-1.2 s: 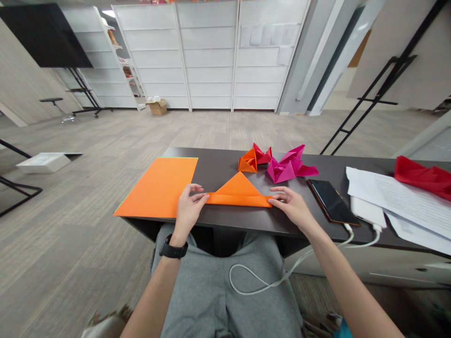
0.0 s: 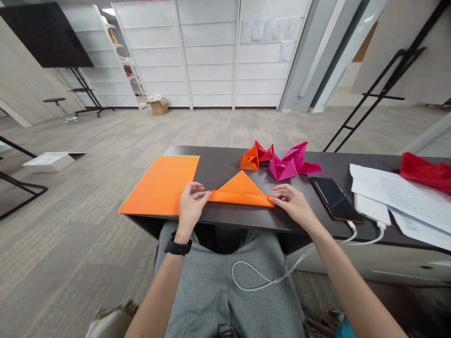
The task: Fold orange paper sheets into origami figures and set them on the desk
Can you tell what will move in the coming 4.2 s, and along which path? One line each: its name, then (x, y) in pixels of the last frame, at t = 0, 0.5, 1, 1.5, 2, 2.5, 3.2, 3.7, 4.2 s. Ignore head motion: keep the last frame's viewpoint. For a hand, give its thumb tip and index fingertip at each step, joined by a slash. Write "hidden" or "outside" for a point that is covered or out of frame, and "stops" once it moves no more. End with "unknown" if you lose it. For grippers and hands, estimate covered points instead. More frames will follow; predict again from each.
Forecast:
right hand: (268, 197)/(272, 192) (268, 198)/(268, 199) (268, 198)/(268, 198) (268, 198)/(268, 198) (272, 198)/(266, 195) (271, 199)/(263, 201) (260, 207)/(260, 201) (250, 212)/(233, 199) (240, 216)/(230, 205)

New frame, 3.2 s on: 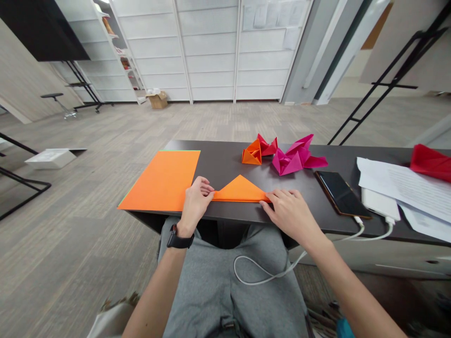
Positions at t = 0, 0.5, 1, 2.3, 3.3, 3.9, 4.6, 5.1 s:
left hand: (213, 193)/(209, 185) (215, 193)/(208, 186) (214, 193)/(209, 186) (211, 216)/(214, 201) (228, 214)/(232, 200) (211, 203)/(212, 195) (214, 194)/(207, 184) (210, 190)/(201, 182)
right hand: (263, 203)/(263, 197) (253, 208)/(235, 195) (243, 212)/(232, 201) (242, 214)/(232, 201) (284, 215)/(273, 202) (280, 205)/(276, 207) (273, 195)/(272, 192) (274, 195)/(273, 196)

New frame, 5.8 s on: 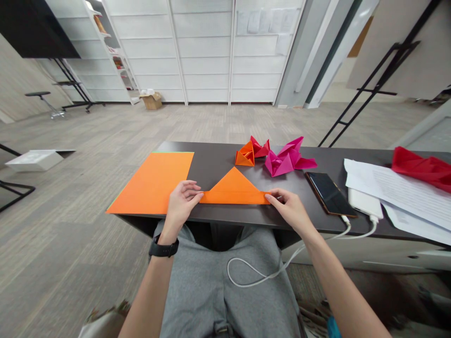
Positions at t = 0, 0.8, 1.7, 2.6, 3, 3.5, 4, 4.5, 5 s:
triangular folded orange paper: (235, 189) (235, 190) (241, 218) (241, 196) (238, 193) (236, 192) (236, 192) (236, 188) (236, 188)
left hand: (204, 194)/(195, 185) (203, 195)/(194, 185) (202, 214)/(208, 215) (202, 203)/(194, 191) (205, 200)/(196, 191) (206, 194)/(202, 183) (206, 195)/(200, 184) (207, 192)/(199, 183) (205, 189)/(196, 182)
right hand: (266, 196)/(265, 197) (266, 194)/(264, 196) (276, 212)/(268, 213) (273, 200)/(277, 197) (268, 198)/(272, 194) (267, 195)/(264, 192) (267, 193)/(267, 190) stops

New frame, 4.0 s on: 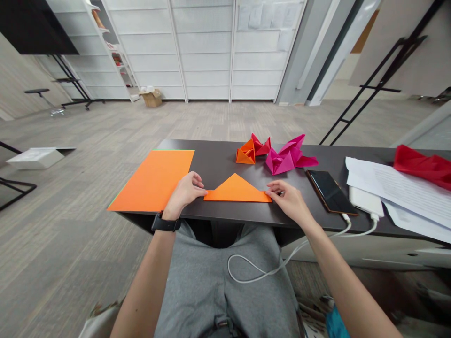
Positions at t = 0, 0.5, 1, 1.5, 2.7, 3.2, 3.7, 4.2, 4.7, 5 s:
left hand: (207, 193)/(201, 183) (207, 191)/(199, 181) (205, 187)/(196, 180) (203, 187)/(196, 182) (200, 195)/(190, 188) (206, 193)/(198, 184) (205, 195)/(201, 188) (244, 218)/(246, 200) (245, 219)/(246, 200) (215, 208)/(215, 191)
right hand: (267, 191)/(267, 188) (269, 190)/(270, 187) (270, 190)/(269, 186) (273, 190)/(266, 190) (267, 200)/(261, 200) (261, 193)/(259, 195) (262, 193)/(259, 192) (263, 195)/(257, 193) (268, 214)/(260, 197) (267, 214)/(259, 197)

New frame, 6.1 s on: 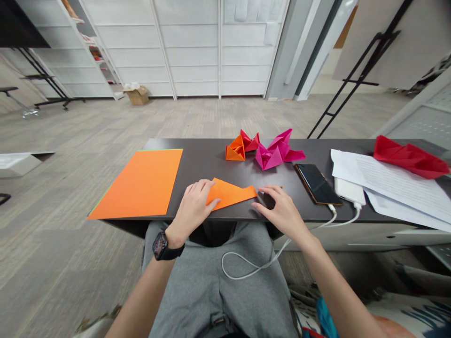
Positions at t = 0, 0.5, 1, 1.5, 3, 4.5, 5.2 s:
triangular folded orange paper: (222, 194) (219, 195) (218, 195) (221, 199) (226, 200) (221, 216) (221, 213)
left hand: (217, 199)/(217, 185) (198, 210)/(188, 199) (198, 211)/(190, 195) (198, 212)/(198, 194) (194, 203)/(201, 203) (206, 229)/(218, 214) (210, 227)/(220, 214)
right hand: (255, 203)/(256, 192) (250, 198)/(247, 194) (246, 197)/(252, 184) (247, 197)/(248, 189) (257, 198)/(253, 198) (257, 219)/(249, 211) (257, 217)/(251, 217)

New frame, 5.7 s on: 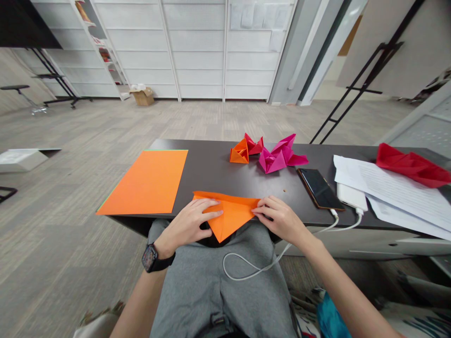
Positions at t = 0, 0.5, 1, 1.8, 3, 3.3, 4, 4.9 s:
triangular folded orange paper: (225, 213) (226, 209) (230, 212) (231, 214) (230, 215) (230, 216) (229, 186) (232, 198)
left hand: (209, 226)/(223, 215) (195, 213)/(202, 202) (195, 220)/(201, 211) (200, 208)/(194, 208) (200, 225)/(205, 214) (200, 223)/(207, 217) (200, 193)/(198, 190) (198, 207)/(199, 207)
right hand: (258, 212)/(252, 214) (253, 221)/(248, 214) (255, 219)/(252, 208) (256, 219)/(250, 208) (257, 219)/(251, 208) (255, 221)/(251, 209) (258, 193)/(258, 196) (259, 204)/(259, 206)

